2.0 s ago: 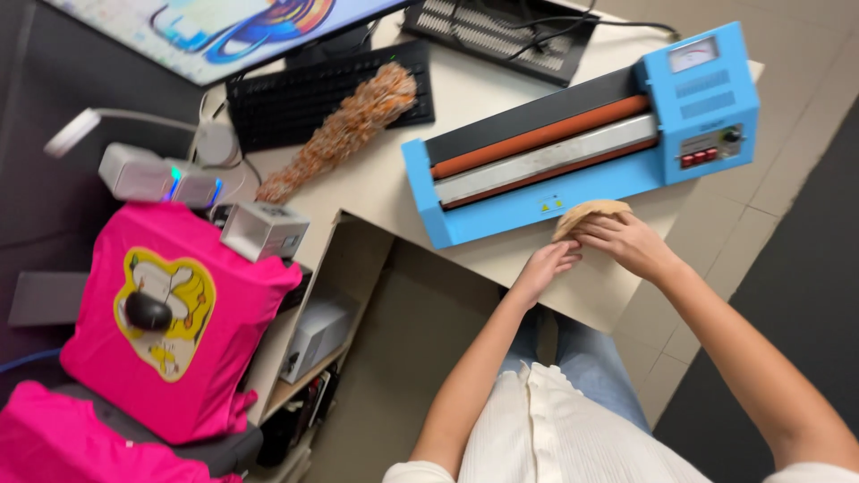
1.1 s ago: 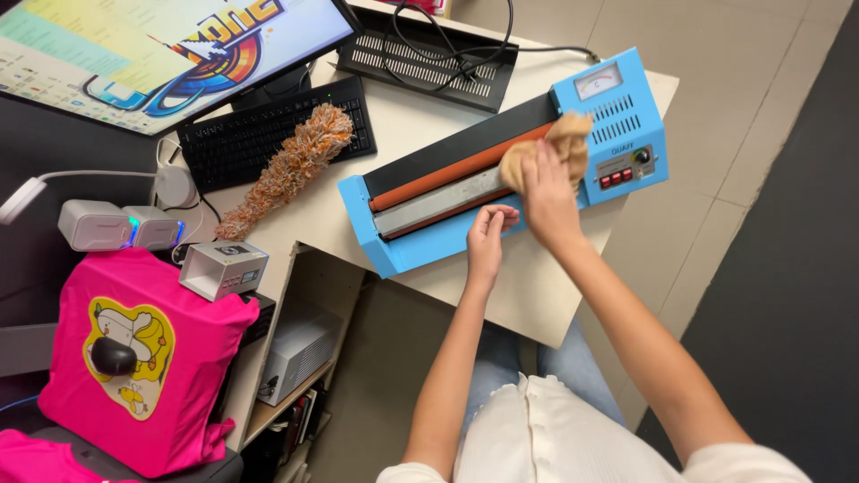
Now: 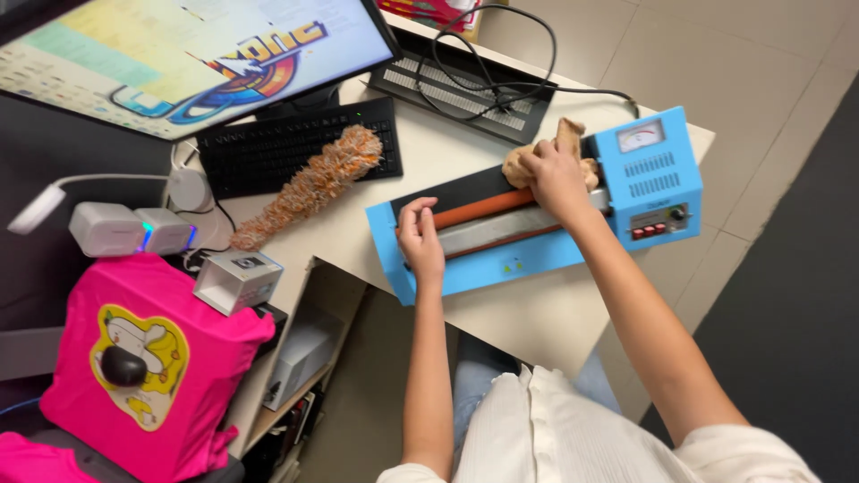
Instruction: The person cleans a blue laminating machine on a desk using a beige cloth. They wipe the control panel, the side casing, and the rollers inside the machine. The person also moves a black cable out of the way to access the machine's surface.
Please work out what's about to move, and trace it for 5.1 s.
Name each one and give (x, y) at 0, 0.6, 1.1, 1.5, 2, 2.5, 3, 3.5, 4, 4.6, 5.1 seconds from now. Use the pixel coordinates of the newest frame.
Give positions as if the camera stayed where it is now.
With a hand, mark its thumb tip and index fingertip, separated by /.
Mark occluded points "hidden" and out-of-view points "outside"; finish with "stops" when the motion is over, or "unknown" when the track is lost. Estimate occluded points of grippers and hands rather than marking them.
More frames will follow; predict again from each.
beige cloth: (550, 158) (473, 150) (440, 152) (437, 154) (441, 144) (440, 151) (432, 147) (426, 146) (460, 131) (444, 138) (477, 120)
left hand: (427, 208)/(435, 203) (380, 160)/(389, 144) (371, 155)/(386, 142) (371, 157)/(386, 144) (374, 161)/(389, 148) (377, 161)/(392, 148) (376, 159)/(390, 148) (373, 152)/(388, 141) (378, 152)/(389, 141) (383, 153)/(392, 143) (385, 152)/(393, 142)
right hand: (535, 176)/(523, 160) (477, 165)/(462, 147) (412, 175)/(401, 155) (407, 169)/(405, 148) (419, 161)/(411, 140) (431, 166)/(429, 151) (413, 171)/(412, 157) (417, 158)/(421, 146) (456, 145)/(453, 139) (412, 169)/(412, 155) (456, 153)/(450, 142)

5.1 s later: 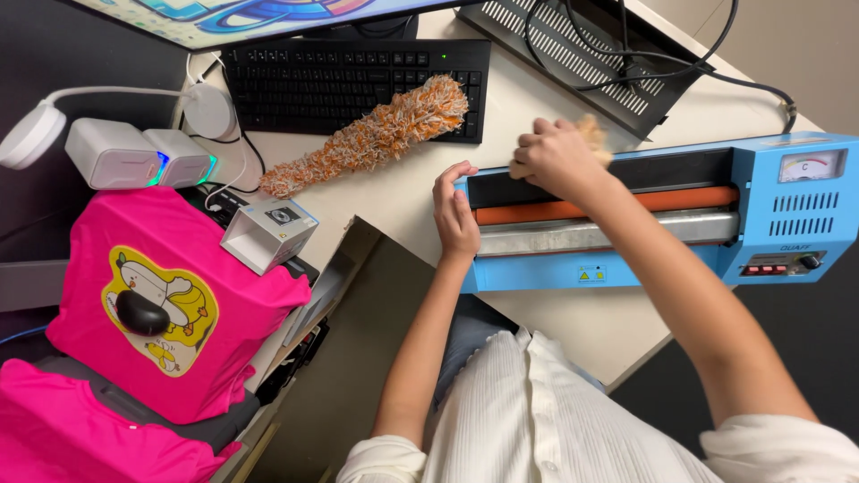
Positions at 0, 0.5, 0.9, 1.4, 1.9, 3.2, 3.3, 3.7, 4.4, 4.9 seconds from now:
beige cloth: (570, 145) (526, 155) (535, 161) (533, 166) (551, 161) (568, 157) (565, 163) (553, 170) (588, 166) (629, 171)
left hand: (459, 188)/(467, 167) (457, 189)/(465, 168) (457, 188)/(466, 166) (460, 189)/(468, 169) (460, 187)/(467, 166) (458, 187)/(465, 165) (459, 187)/(467, 165) (461, 188)/(469, 167) (473, 189)/(479, 169) (476, 193)/(481, 172)
right hand: (532, 177)/(528, 164) (491, 189)/(483, 174) (501, 184)/(483, 180) (506, 207)/(494, 213) (495, 202)/(491, 199) (512, 198)/(511, 197) (513, 194)/(506, 193) (485, 204)/(482, 175) (509, 205)/(508, 179) (610, 201)/(588, 180)

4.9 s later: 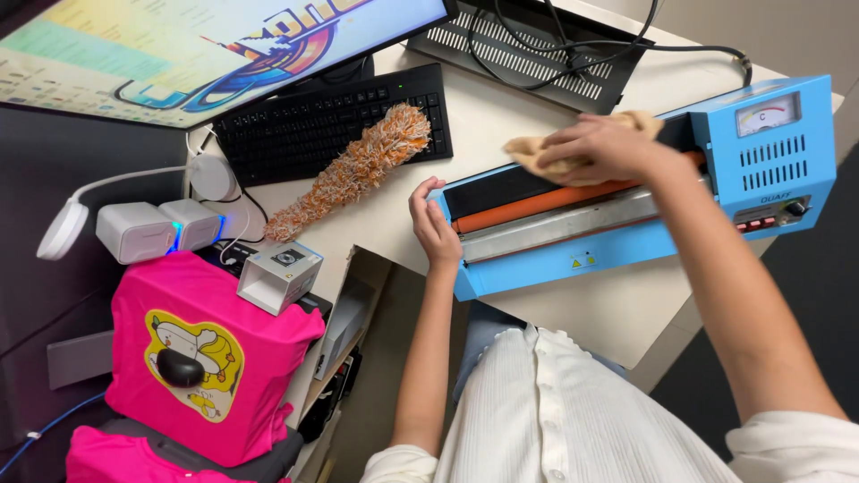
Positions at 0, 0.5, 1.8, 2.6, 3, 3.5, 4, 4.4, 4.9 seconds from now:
beige cloth: (577, 150) (555, 165) (497, 176) (560, 142) (578, 144) (554, 142) (557, 134) (512, 145) (477, 169)
left hand: (432, 200)/(435, 180) (479, 194)/(472, 174) (525, 200)/(543, 168) (585, 185)/(622, 148) (615, 181)/(638, 145) (574, 174)/(589, 145) (599, 154)/(625, 136) (511, 177)/(527, 165) (488, 184)/(494, 169)
right hand: (566, 182)/(540, 167) (485, 191)/(478, 174) (571, 219)/(576, 182) (636, 209)/(633, 190) (639, 200)/(637, 189) (634, 206)/(630, 192) (627, 203)/(621, 189) (599, 198)/(591, 186) (554, 209)/(549, 183)

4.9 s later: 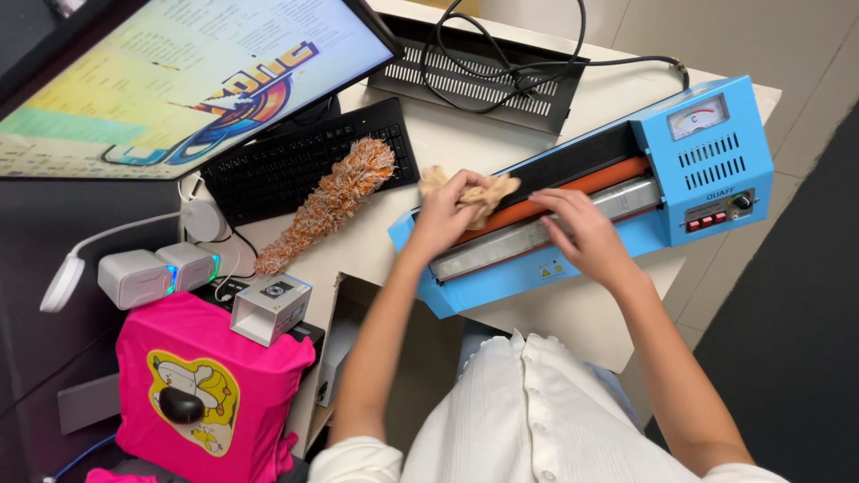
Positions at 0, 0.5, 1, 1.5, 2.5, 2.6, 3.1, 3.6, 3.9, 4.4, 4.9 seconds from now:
beige cloth: (470, 192) (538, 185) (525, 185) (543, 180) (533, 183) (530, 186) (521, 190) (528, 182) (517, 184) (573, 202) (604, 209)
left hand: (482, 205)/(485, 190) (605, 172)/(610, 143) (576, 189)/(578, 160) (602, 193)/(614, 181) (619, 184)/(631, 164) (603, 192)/(618, 173) (602, 190)/(619, 171) (582, 192)/(596, 165) (549, 207)/(563, 174) (556, 195)/(561, 168) (619, 251)/(611, 233)
right hand: (544, 222)/(534, 199) (597, 227)/(611, 183) (627, 234)/(625, 214) (632, 235)/(628, 215) (634, 242)/(630, 223) (633, 242)/(630, 224) (632, 244)/(628, 224) (633, 245)/(630, 227) (628, 244)/(625, 228) (606, 220)/(596, 179) (591, 184)/(580, 164)

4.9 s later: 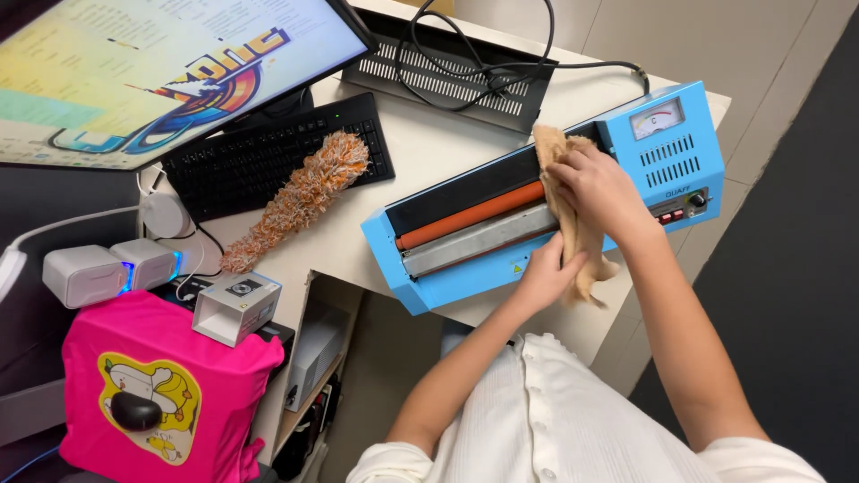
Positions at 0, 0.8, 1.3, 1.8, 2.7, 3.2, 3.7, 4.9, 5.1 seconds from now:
beige cloth: (570, 215) (444, 253) (477, 234) (441, 246) (453, 258) (460, 271) (522, 265) (446, 296) (463, 290)
left hand: (585, 255)/(577, 238) (457, 280)/(458, 273) (486, 275)/(484, 257) (452, 292)/(451, 282) (466, 302)/(463, 290) (481, 304)/(477, 287) (548, 307)/(543, 284) (459, 342)/(459, 332) (474, 344)/(473, 324)
right hand: (559, 190)/(549, 169) (421, 228)/(418, 224) (459, 209)/(455, 203) (413, 245)/(399, 237) (405, 245)/(396, 232) (420, 266)/(410, 252) (496, 249)/(487, 229) (445, 291)/(432, 267) (467, 276)/(451, 255)

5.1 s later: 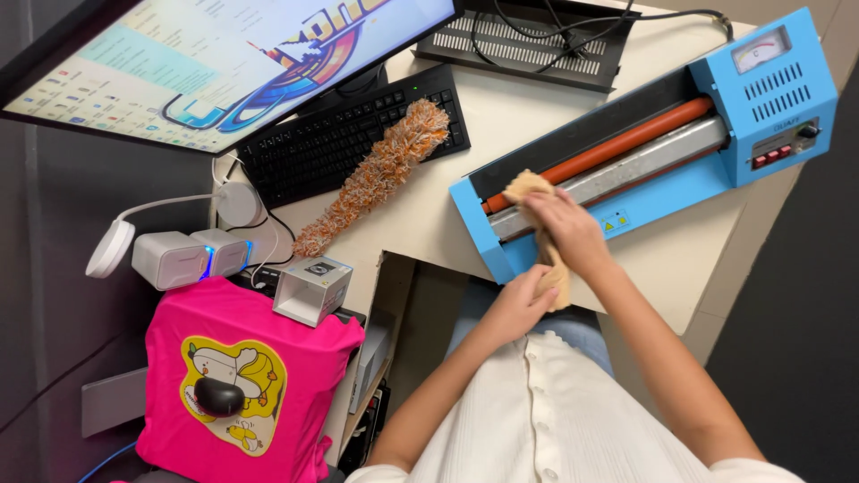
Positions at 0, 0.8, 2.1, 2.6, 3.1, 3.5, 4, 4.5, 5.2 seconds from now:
beige cloth: (541, 235) (551, 246) (641, 210) (653, 199) (587, 235) (625, 218) (543, 267) (551, 327) (626, 374)
left hand: (555, 289)/(550, 272) (554, 284)/(548, 274) (625, 263)/(628, 230) (615, 236)/(625, 206) (561, 260)/(569, 249) (595, 275)/(603, 249) (539, 306)/(542, 289) (561, 349)/(563, 332) (639, 383)/(632, 366)
right hand: (545, 220)/(529, 197) (560, 224)/(550, 198) (658, 200)/(689, 174) (664, 189)/(704, 155) (594, 227)/(615, 210) (625, 200)/(642, 193) (539, 248)/(549, 246) (538, 311)/(538, 300) (622, 390)/(624, 351)

